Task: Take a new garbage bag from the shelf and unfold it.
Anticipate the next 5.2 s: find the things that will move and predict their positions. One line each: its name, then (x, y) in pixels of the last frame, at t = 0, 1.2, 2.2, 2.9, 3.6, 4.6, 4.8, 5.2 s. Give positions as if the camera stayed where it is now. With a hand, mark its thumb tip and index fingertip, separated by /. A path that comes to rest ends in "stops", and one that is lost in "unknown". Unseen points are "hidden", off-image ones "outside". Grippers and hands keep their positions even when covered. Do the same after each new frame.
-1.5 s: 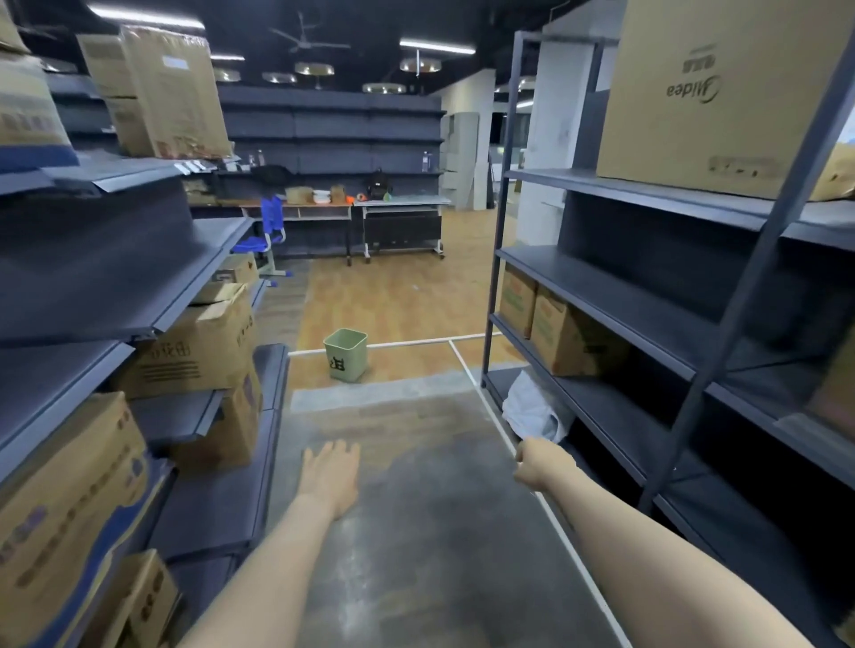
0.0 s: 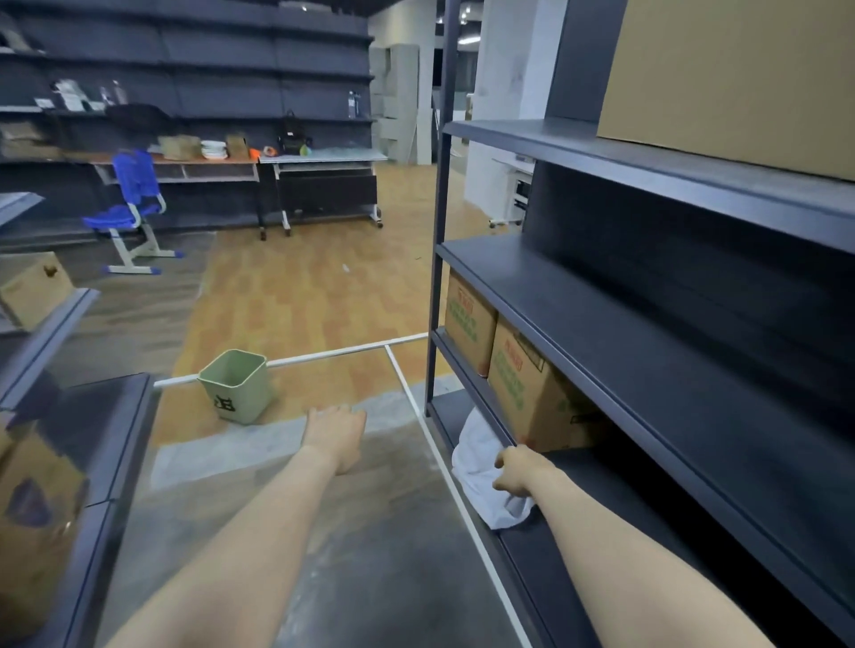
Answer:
white plastic garbage bag: (486, 468) (486, 468) (486, 468) (486, 468) (488, 463) (453, 437) (447, 429) (421, 419)
left hand: (352, 434)/(353, 419) (383, 370)/(385, 367) (412, 448)/(417, 439) (402, 450)/(403, 443) (407, 446)/(408, 438) (435, 443)/(434, 427) (412, 428)/(416, 417) (389, 405)/(396, 405)
right hand: (503, 481)/(502, 470) (429, 409)/(434, 400) (485, 473)/(501, 452) (495, 489)/(498, 456) (488, 475)/(488, 472) (429, 424)/(425, 412) (411, 422)/(410, 407) (433, 407)/(430, 392)

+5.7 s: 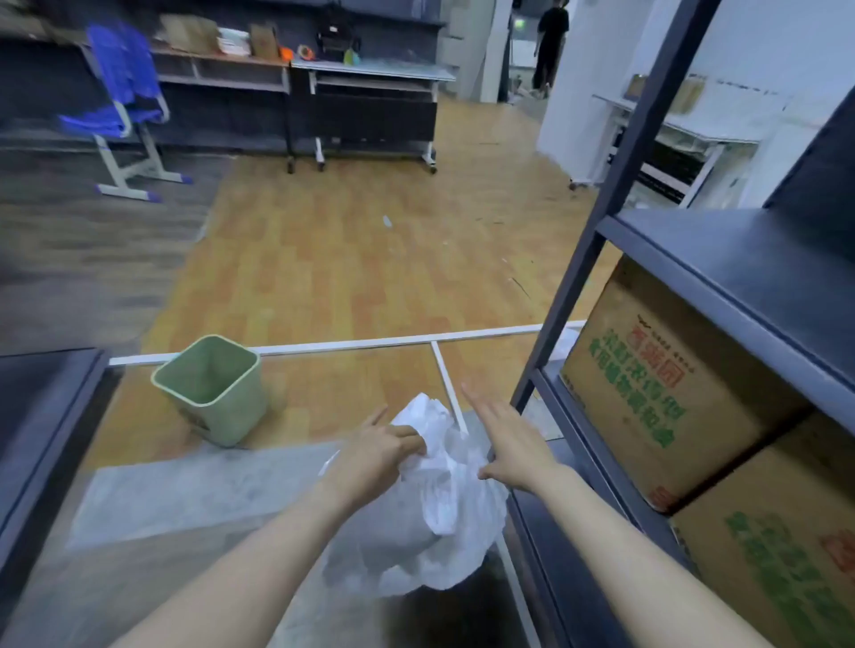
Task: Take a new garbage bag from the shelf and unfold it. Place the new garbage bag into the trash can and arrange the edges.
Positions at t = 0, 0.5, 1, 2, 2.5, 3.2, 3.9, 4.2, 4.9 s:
white plastic garbage bag: (421, 508) (177, 545) (95, 445) (111, 142) (89, 129) (79, 155) (35, 135) (40, 147) (18, 95)
left hand: (380, 467)/(423, 453) (63, 463)/(143, 357) outside outside (12, 149)/outside outside outside outside outside
right hand: (473, 473)/(465, 383) (267, 379)/(267, 395) (116, 194)/(87, 203) (60, 87)/(63, 49) (72, 32)/(45, 35) (155, 119)/(165, 108) (103, 78)/(100, 82) (92, 84)/(88, 93) outside

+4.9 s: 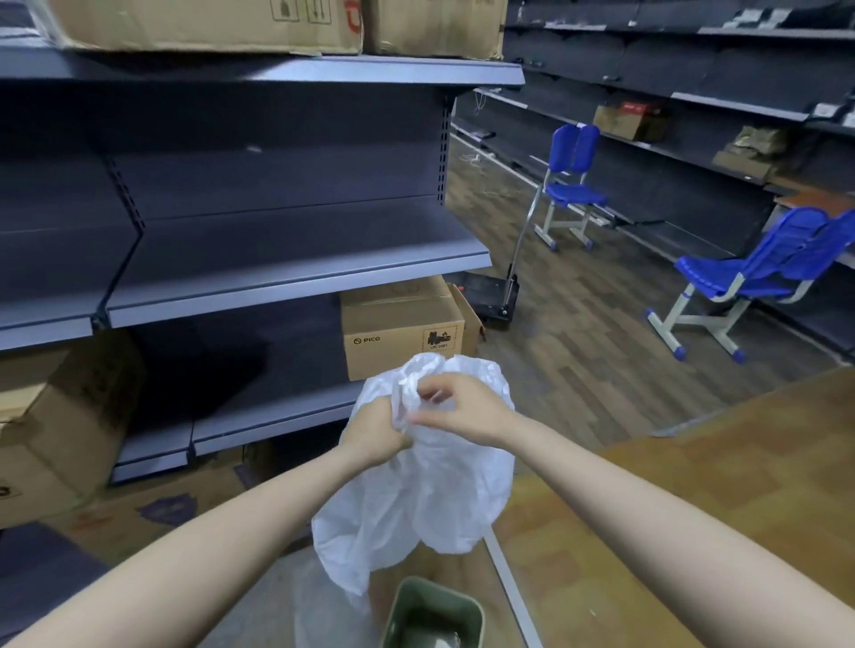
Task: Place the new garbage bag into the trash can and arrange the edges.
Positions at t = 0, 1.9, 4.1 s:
white plastic garbage bag: (421, 474) (419, 419) (416, 445)
left hand: (406, 437)/(402, 430) (318, 394)/(332, 423) (391, 460)/(392, 468)
right hand: (405, 420)/(424, 416) (480, 383)/(486, 337) (471, 611)/(453, 520)

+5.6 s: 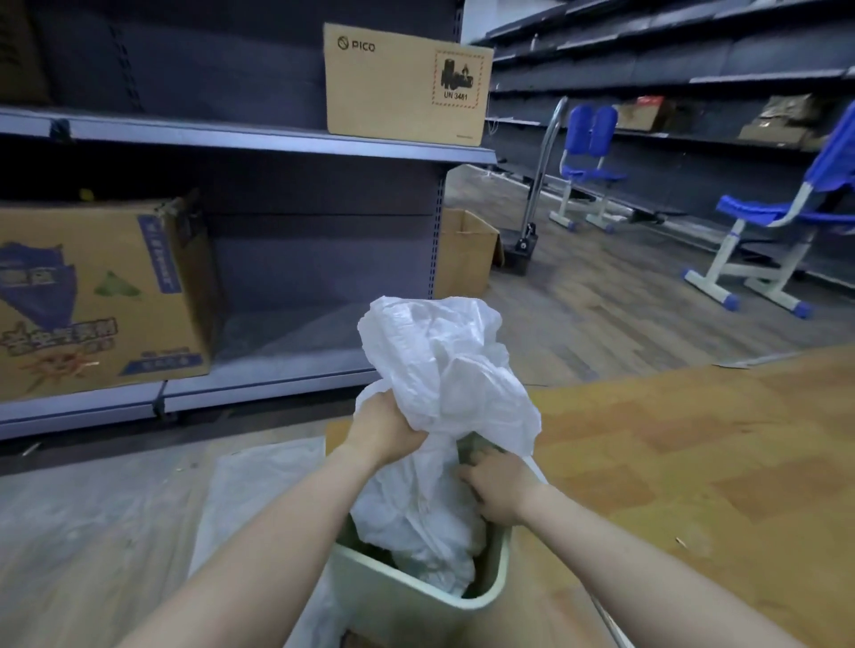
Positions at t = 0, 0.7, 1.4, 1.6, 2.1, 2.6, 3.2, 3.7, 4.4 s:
white plastic garbage bag: (434, 434) (444, 403) (444, 393) (435, 398) (449, 424) (444, 426) (454, 423) (469, 415) (467, 417)
small green trash can: (417, 568) (415, 528) (399, 491) (399, 491) (399, 491) (399, 491) (399, 491) (438, 494) (432, 458)
left hand: (419, 414)/(411, 428) (426, 419)/(420, 412) (438, 422)/(420, 396) (391, 380)/(372, 362) (350, 392)/(350, 413) (344, 406)/(318, 370) (357, 422)/(362, 427) (384, 449)/(380, 442) (375, 508)/(387, 483)
right hand: (477, 493)/(466, 471) (494, 467)/(494, 474) (594, 431)/(582, 428) (615, 354)/(586, 361) (419, 499)/(432, 454) (448, 486)/(448, 477) (393, 508)/(422, 495) (489, 516)/(493, 511) (498, 484)/(492, 470)

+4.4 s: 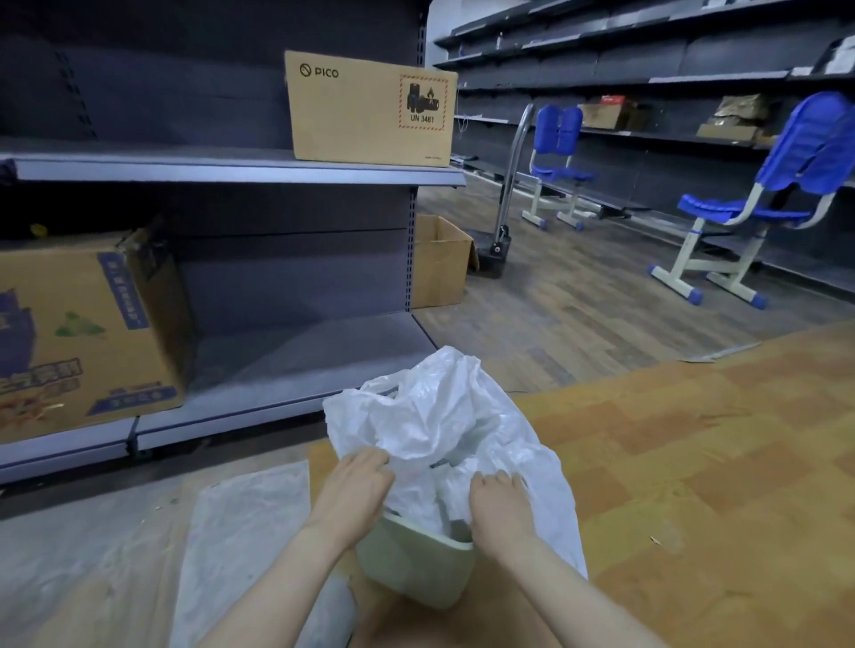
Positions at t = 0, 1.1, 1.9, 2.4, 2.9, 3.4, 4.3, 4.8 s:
white plastic garbage bag: (448, 448) (440, 455) (427, 462) (432, 469) (424, 479) (417, 478) (418, 481) (410, 489)
left hand: (360, 549)/(371, 524) (408, 509)/(412, 479) (378, 533)/(386, 433) (367, 543)/(348, 450) (422, 521)/(423, 518) (385, 530)/(393, 544) (411, 519)/(412, 516) (468, 565)/(452, 467)
right hand: (480, 512)/(474, 497) (454, 574)/(445, 503) (482, 554)/(455, 478) (491, 540)/(486, 527) (428, 527)/(428, 516) (466, 509)/(485, 518) (493, 516)/(496, 509) (529, 536)/(525, 526)

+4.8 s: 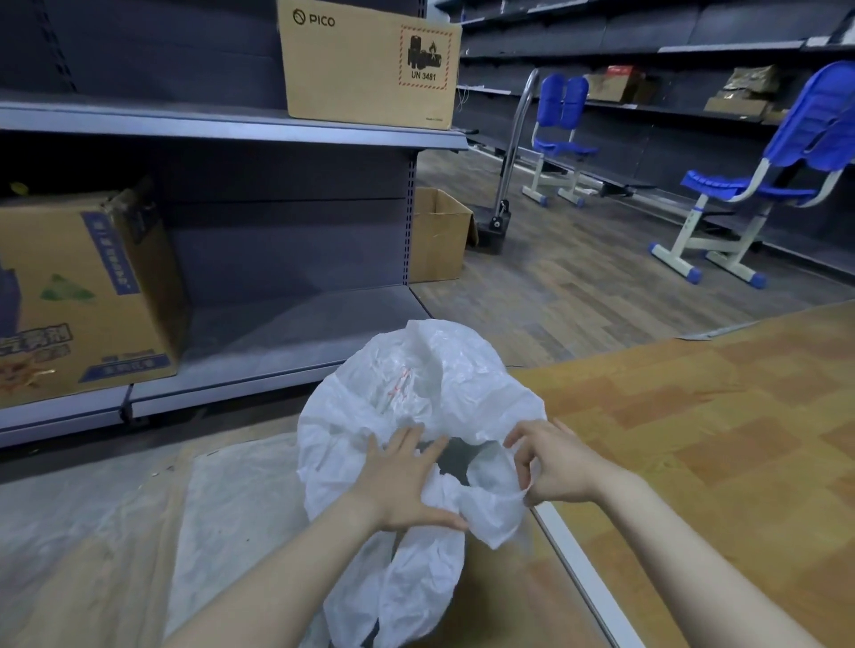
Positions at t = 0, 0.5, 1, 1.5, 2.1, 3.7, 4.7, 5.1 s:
left hand: (464, 526)/(449, 434) (423, 489)/(430, 498) (374, 517)/(399, 447) (419, 507)/(433, 486) (360, 479)/(351, 408) (279, 521)/(290, 507) unknown
right hand: (525, 499)/(521, 490) (540, 449)/(502, 425) (500, 458)/(497, 454) (520, 436)/(504, 430) (377, 475)/(387, 433) (411, 521)/(377, 488) unknown

